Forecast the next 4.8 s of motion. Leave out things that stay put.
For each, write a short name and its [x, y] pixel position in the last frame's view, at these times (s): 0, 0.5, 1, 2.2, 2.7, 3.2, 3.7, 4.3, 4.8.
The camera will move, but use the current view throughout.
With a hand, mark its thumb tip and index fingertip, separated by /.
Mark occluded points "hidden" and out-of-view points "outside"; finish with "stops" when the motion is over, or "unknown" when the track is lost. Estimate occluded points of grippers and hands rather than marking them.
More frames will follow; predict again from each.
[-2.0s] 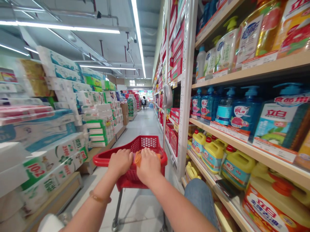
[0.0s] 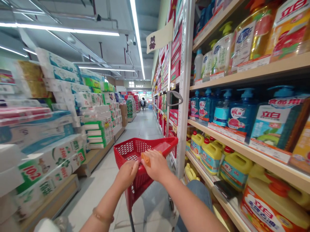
red child-size shopping cart with flag: [141, 164] [138, 166] [136, 168] [138, 171] [141, 167] stops
small orange cloth: [145, 159] [145, 162] [147, 162] [147, 162] [137, 174] [133, 190] [146, 186] [160, 174] [157, 175]
left hand: [138, 162]/[140, 169] [137, 158]/[140, 164] [136, 159]/[137, 164] [126, 180]/[124, 184] [127, 190]/[125, 194] [133, 201]/[133, 195] [135, 192]/[131, 195] [144, 188]/[143, 192] [147, 188]/[145, 190]
right hand: [143, 160]/[143, 154] [144, 163]/[145, 163] [149, 163]/[150, 160] [147, 168]/[146, 160] [138, 176]/[137, 169] [131, 192]/[132, 187] [146, 188]/[146, 186] [158, 175]/[157, 174] [156, 174]/[156, 177]

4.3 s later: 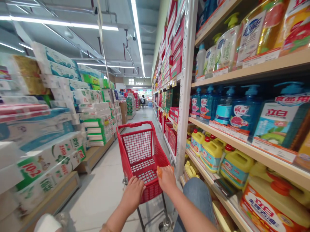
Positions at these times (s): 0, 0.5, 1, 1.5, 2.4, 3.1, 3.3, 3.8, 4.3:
red child-size shopping cart with flag: [142, 164] [140, 164] [139, 163] [137, 164] [134, 167] [134, 174] [134, 174] [132, 171] [133, 174]
small orange cloth: [160, 172] [157, 173] [162, 174] [160, 179] [154, 171] [158, 164] [144, 168] [139, 169] [142, 166]
left hand: [144, 186]/[143, 190] [147, 185]/[145, 188] [152, 182]/[147, 179] [150, 176]/[145, 175] [142, 170]/[138, 170] [132, 169]/[127, 172] [133, 169]/[130, 172] [130, 172]/[131, 170] [98, 176]/[95, 185]
right hand: [158, 173]/[157, 172] [156, 172]/[156, 175] [161, 172]/[160, 172] [160, 176]/[158, 175] [156, 173]/[156, 164] [156, 164]/[155, 159] [144, 167]/[144, 161] [138, 170]/[139, 160] [140, 167]/[139, 160]

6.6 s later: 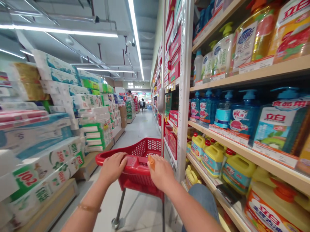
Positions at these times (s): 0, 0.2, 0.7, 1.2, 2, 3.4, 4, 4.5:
small orange cloth: [152, 162] [134, 162] [157, 159] [154, 159] [147, 153] [146, 157] [150, 159] [149, 160]
left hand: [128, 158]/[129, 155] [131, 156]/[130, 156] [128, 157]/[131, 155] [131, 156]/[133, 155] [136, 162]/[133, 168] [132, 160]/[134, 169] [140, 162]/[144, 161] [138, 160]/[140, 165]
right hand: [148, 163]/[149, 156] [138, 166]/[142, 152] [156, 161]/[156, 155] [154, 162]/[155, 153] [146, 155]/[148, 152] [147, 155]/[147, 150] [149, 159]/[150, 158] [150, 163]/[151, 156]

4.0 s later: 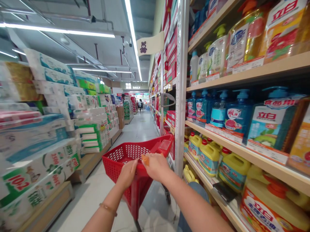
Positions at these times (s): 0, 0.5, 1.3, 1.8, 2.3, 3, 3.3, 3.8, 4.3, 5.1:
red child-size shopping cart with flag: [136, 166] [133, 170] [134, 173] [137, 173] [141, 172] [145, 168] stops
small orange cloth: [146, 160] [145, 161] [146, 163] [145, 165] [148, 162] [135, 184] [138, 177] [142, 189] [153, 183] [154, 184]
left hand: [136, 164]/[140, 163] [134, 161]/[136, 166] [139, 166]/[140, 169] [133, 176]/[132, 178] [125, 184]/[122, 193] [130, 195]/[130, 197] [133, 194]/[131, 196] [137, 192]/[135, 195] [142, 191]/[139, 194] [152, 188]/[149, 184]
right hand: [145, 160]/[146, 159] [146, 164]/[147, 157] [148, 163]/[148, 157] [145, 165]/[145, 162] [146, 166]/[147, 162] [134, 185]/[134, 177] [137, 180]/[137, 176] [142, 189]/[144, 185] [152, 183]/[152, 182] [153, 181]/[154, 183]

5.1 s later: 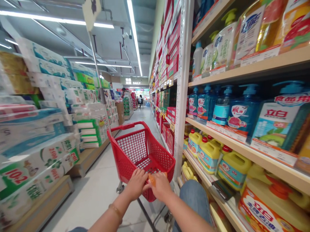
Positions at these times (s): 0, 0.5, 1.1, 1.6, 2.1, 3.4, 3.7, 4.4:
red child-size shopping cart with flag: [141, 162] [138, 162] [132, 165] [128, 169] [130, 171] [135, 172] [136, 166] [134, 165]
small orange cloth: [152, 179] [159, 175] [159, 169] [158, 163] [150, 163] [148, 158] [142, 159] [152, 157]
left hand: [150, 183]/[147, 179] [148, 175]/[145, 173] [140, 168]/[136, 169] [133, 166]/[128, 167] [133, 165]/[126, 168] [110, 171]/[107, 180] [116, 168]/[119, 174] [122, 164]/[123, 173]
right hand: [152, 177]/[152, 178] [157, 174]/[156, 175] [158, 169]/[159, 169] [157, 165]/[157, 163] [147, 162]/[148, 160] [147, 157]/[145, 156] [141, 158]/[139, 156] [149, 154]/[147, 150]

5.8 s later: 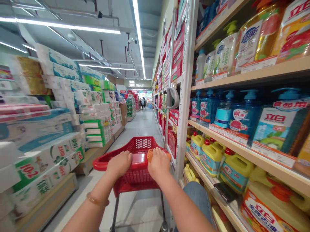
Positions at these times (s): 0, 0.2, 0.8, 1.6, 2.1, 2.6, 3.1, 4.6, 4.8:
small orange cloth: [151, 155] [145, 156] [154, 150] [149, 155] [153, 155] [158, 157] [161, 155] [139, 169] [147, 161]
left hand: [132, 155]/[131, 157] [134, 157]/[134, 158] [129, 160]/[129, 161] [137, 161]/[141, 166] [137, 159]/[142, 159] [138, 159]/[141, 161] [138, 160]/[140, 165] [128, 177]/[125, 183] [128, 181]/[126, 187]
right hand: [150, 160]/[152, 149] [146, 159]/[146, 148] [150, 150]/[151, 145] [145, 155]/[145, 149] [150, 155]/[150, 153] [156, 158]/[157, 154] [159, 158]/[161, 153] [142, 170]/[141, 163] [145, 165]/[146, 161]

